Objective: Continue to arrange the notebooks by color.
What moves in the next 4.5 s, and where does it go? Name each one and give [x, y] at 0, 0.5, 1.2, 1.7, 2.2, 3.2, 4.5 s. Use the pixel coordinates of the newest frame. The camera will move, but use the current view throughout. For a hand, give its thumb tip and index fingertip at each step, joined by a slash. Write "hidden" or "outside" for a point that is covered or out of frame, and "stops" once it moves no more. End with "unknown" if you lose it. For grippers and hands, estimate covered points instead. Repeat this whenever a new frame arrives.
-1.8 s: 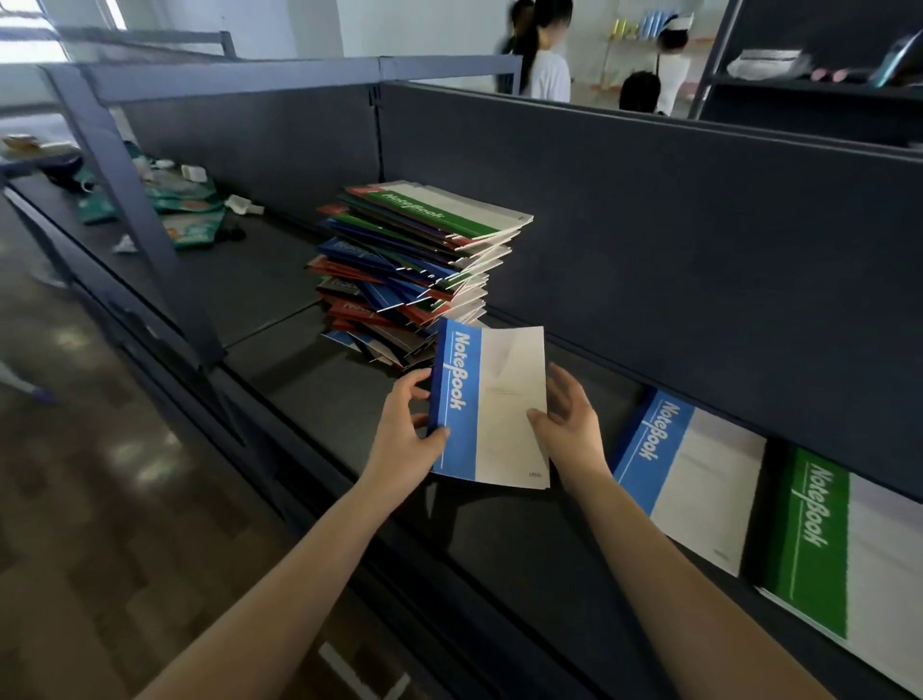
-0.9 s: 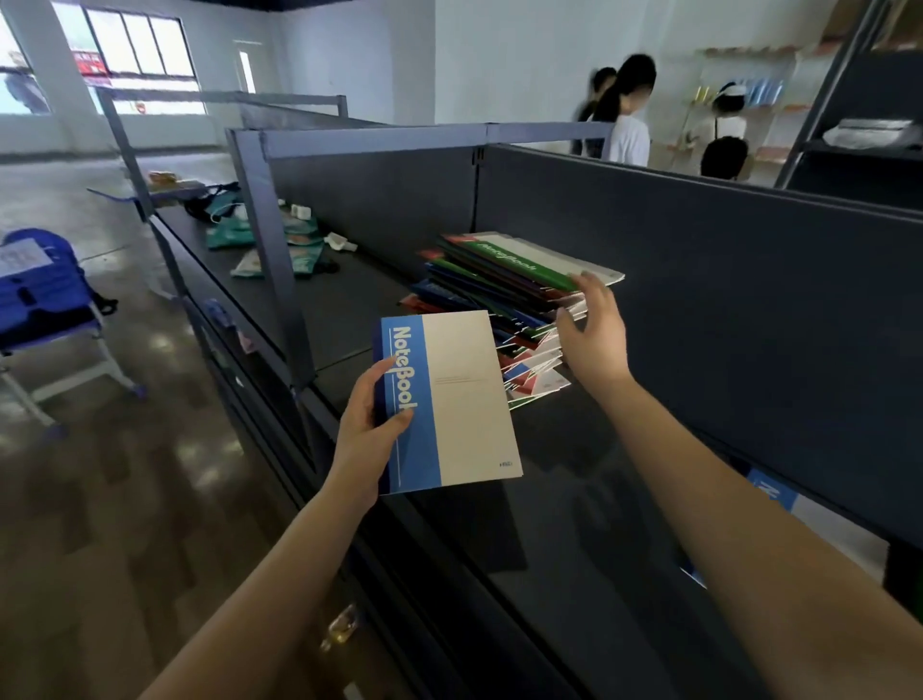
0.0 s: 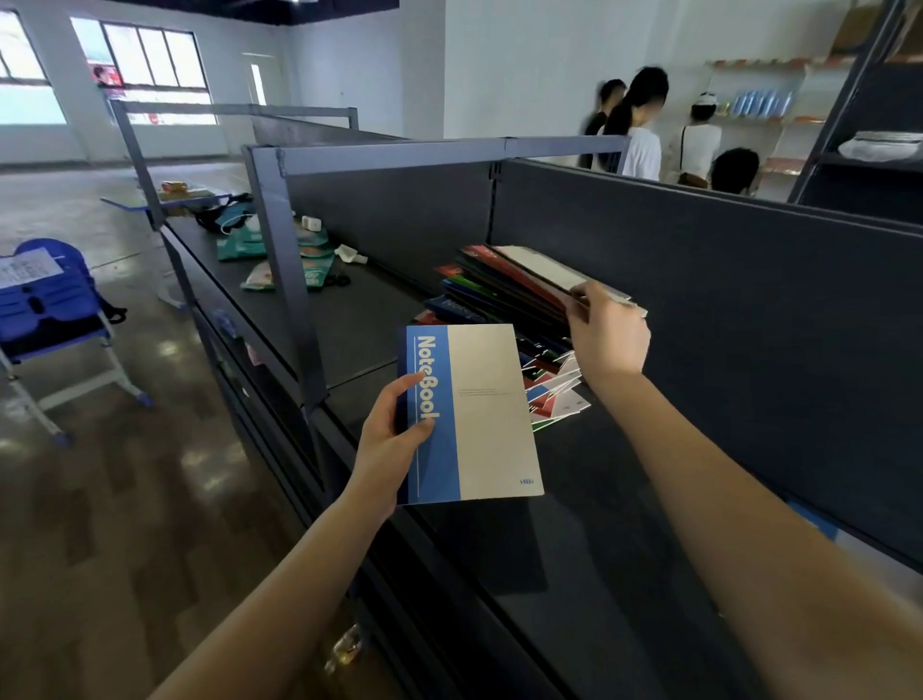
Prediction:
blue and white notebook: [467, 413] [477, 443] [463, 428] [466, 423] [476, 439] outside outside
green and white notebook: [560, 277] [478, 384] [454, 401] [459, 394] [472, 424] outside outside
red and white notebook: [498, 266] [498, 266] [549, 284] [556, 314] [472, 397] outside outside
left hand: [431, 413]/[422, 379] [448, 390]/[449, 380] [429, 416]/[392, 360] [434, 401]/[399, 353] [445, 422]/[428, 364] outside outside
right hand: [574, 292]/[581, 288] [461, 458]/[477, 425] [532, 324]/[543, 294] [509, 351]/[519, 346] [505, 410]/[497, 398] outside unknown

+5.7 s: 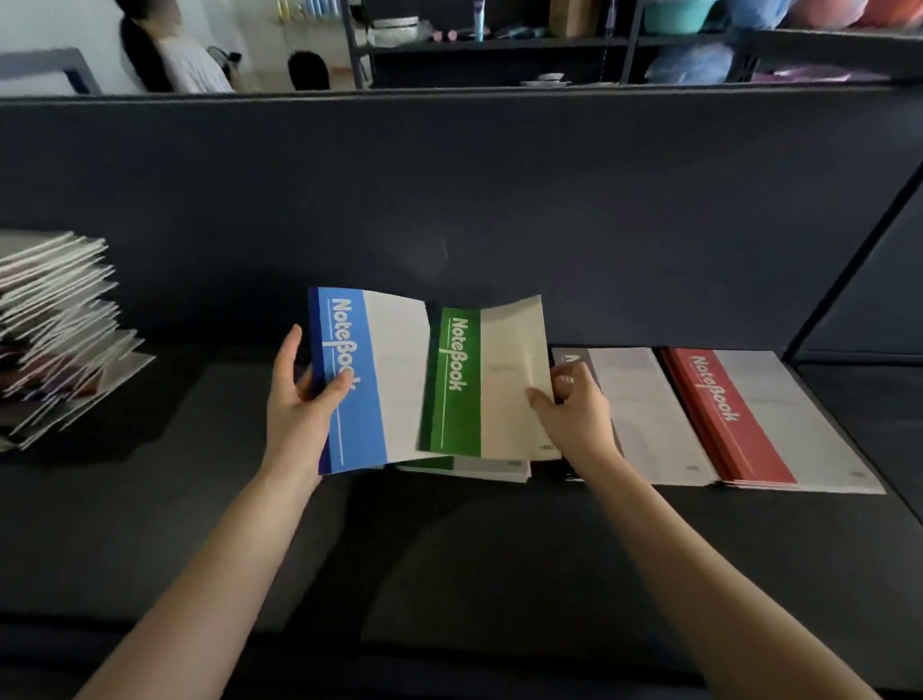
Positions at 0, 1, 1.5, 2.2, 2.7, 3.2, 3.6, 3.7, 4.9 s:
blue and white notebook: [375, 378] [345, 405] [347, 398] stops
green and white notebook: [490, 381] [463, 406] [448, 412] stops
gray and white notebook: [3, 248] [3, 248] [3, 248] [3, 248] [3, 248] [3, 248] [27, 251] [24, 253] [26, 486]
left hand: [349, 371]/[300, 327] [402, 397]/[397, 371] [400, 404]/[395, 372] [327, 369]/[330, 337] outside outside outside outside outside
right hand: [529, 387]/[549, 375] [423, 403]/[443, 368] [421, 410]/[443, 370] [349, 362]/[380, 327] [6, 319]/[50, 265] outside outside outside outside

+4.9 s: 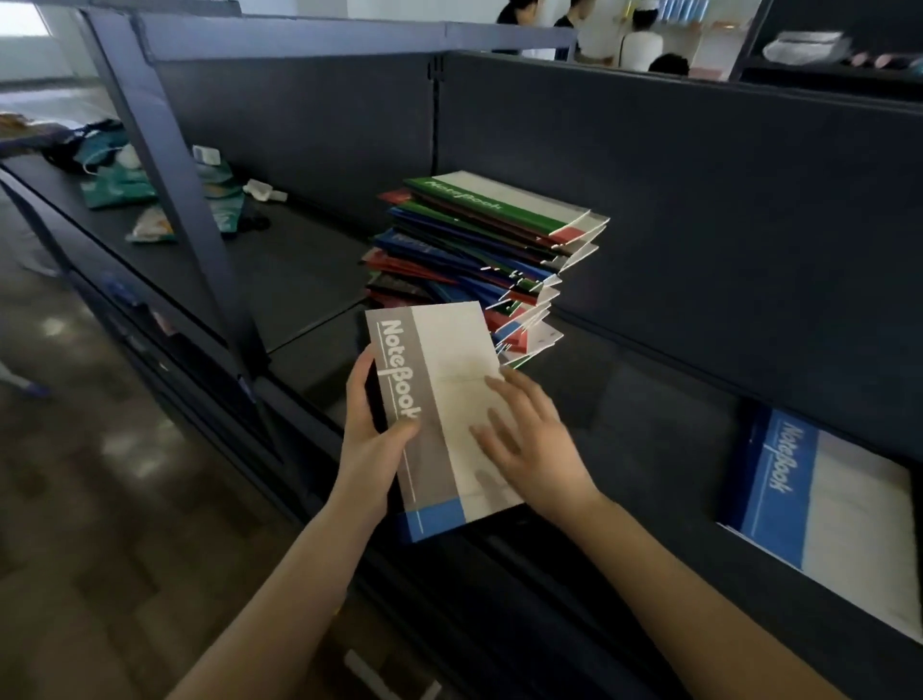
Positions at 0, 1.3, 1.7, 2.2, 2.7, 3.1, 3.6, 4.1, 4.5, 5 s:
gray and white notebook: [444, 404] outside outside outside outside outside outside outside outside outside
blue and white notebook: [454, 440] [839, 514] [771, 478] [835, 503] outside outside [817, 505] [828, 479] stops
left hand: [417, 417]/[379, 345] [808, 483]/[804, 394] [749, 450]/[739, 370] [814, 468]/[809, 387] outside outside [818, 477]/[830, 395] [911, 541]/[884, 478] outside outside
right hand: [471, 422]/[484, 372] outside outside outside outside outside outside outside outside outside

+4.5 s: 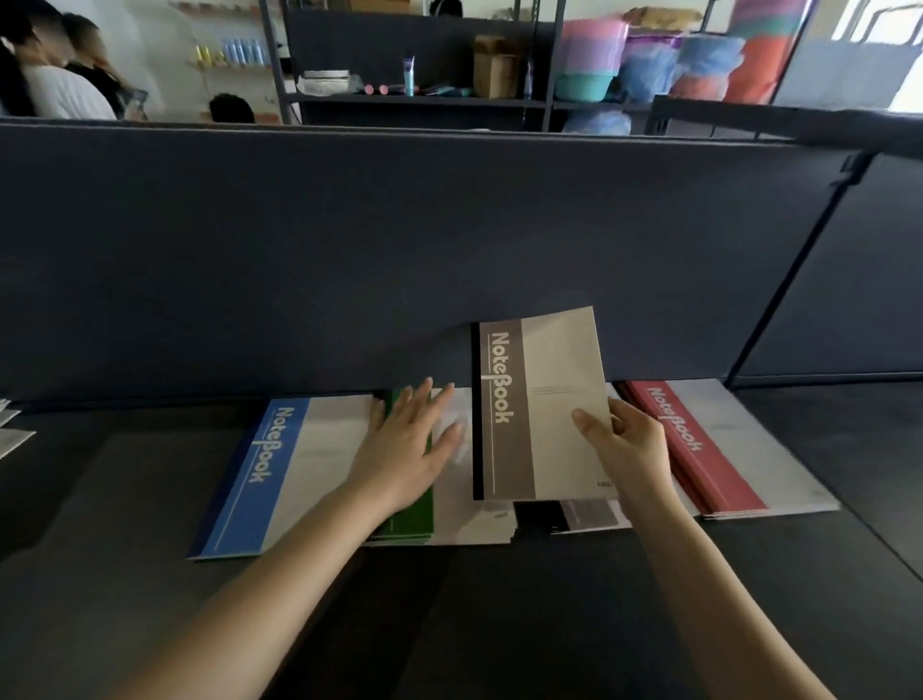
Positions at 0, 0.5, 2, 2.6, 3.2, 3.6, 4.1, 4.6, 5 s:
gray and white notebook: [542, 407] [604, 447] hidden hidden hidden hidden hidden hidden hidden
left hand: [461, 422]/[455, 379] [518, 454]/[508, 410] outside outside outside outside outside outside outside
right hand: [580, 406]/[580, 403] [631, 433]/[641, 399] outside outside outside outside outside outside outside

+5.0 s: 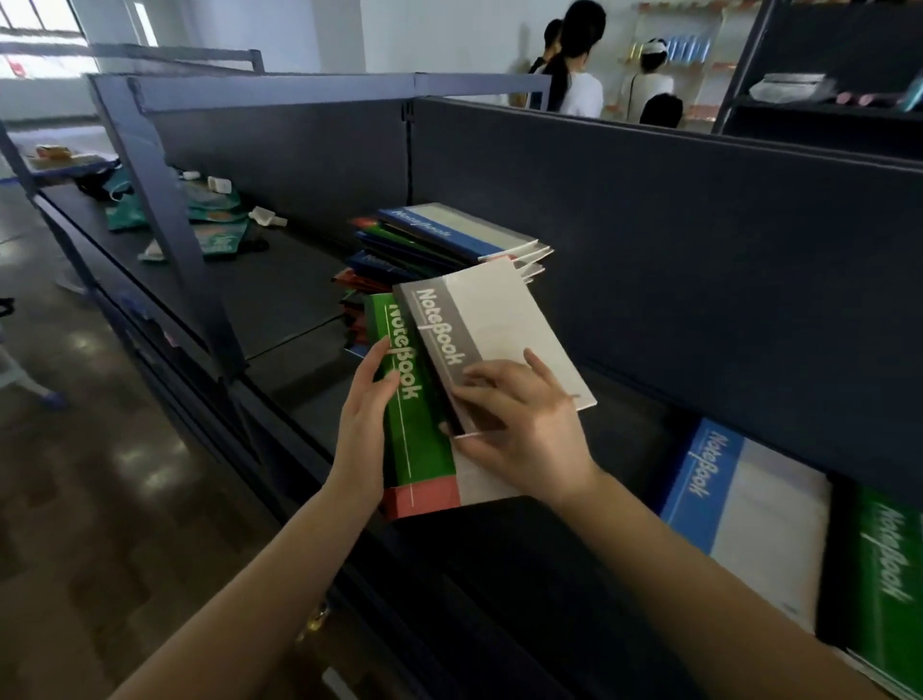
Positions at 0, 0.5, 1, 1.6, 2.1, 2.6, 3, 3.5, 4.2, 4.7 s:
green and white notebook: [440, 393] [564, 440] [779, 516] outside outside outside outside outside stops
red and white notebook: [450, 440] [589, 494] [817, 577] outside outside outside [910, 585] outside outside outside
gray and white notebook: [490, 346] [610, 451] [840, 533] outside outside outside stops
left hand: [398, 375]/[398, 339] [546, 443]/[540, 381] [754, 516]/[761, 447] outside outside outside [831, 503]/[787, 437] [827, 505]/[784, 444] outside outside
right hand: [452, 430]/[457, 389] [603, 452]/[626, 402] [859, 533]/[919, 496] outside outside outside outside outside outside outside

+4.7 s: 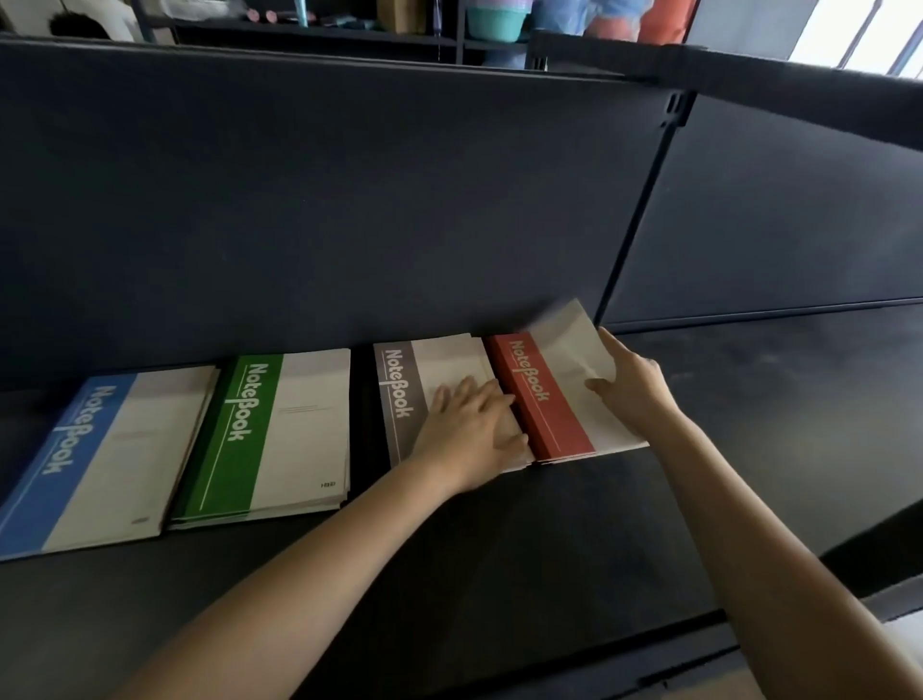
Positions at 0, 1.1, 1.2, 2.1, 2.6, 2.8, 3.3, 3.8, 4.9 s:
left hand: [528, 429]/[512, 386] [523, 461]/[512, 411] [523, 460]/[514, 412] [443, 420]/[425, 391] [5, 495]/[8, 478] outside outside outside unknown
right hand: [590, 380]/[600, 325] [576, 375]/[575, 371] [576, 375]/[575, 367] [451, 340]/[454, 316] [72, 395]/[69, 352] outside outside outside unknown

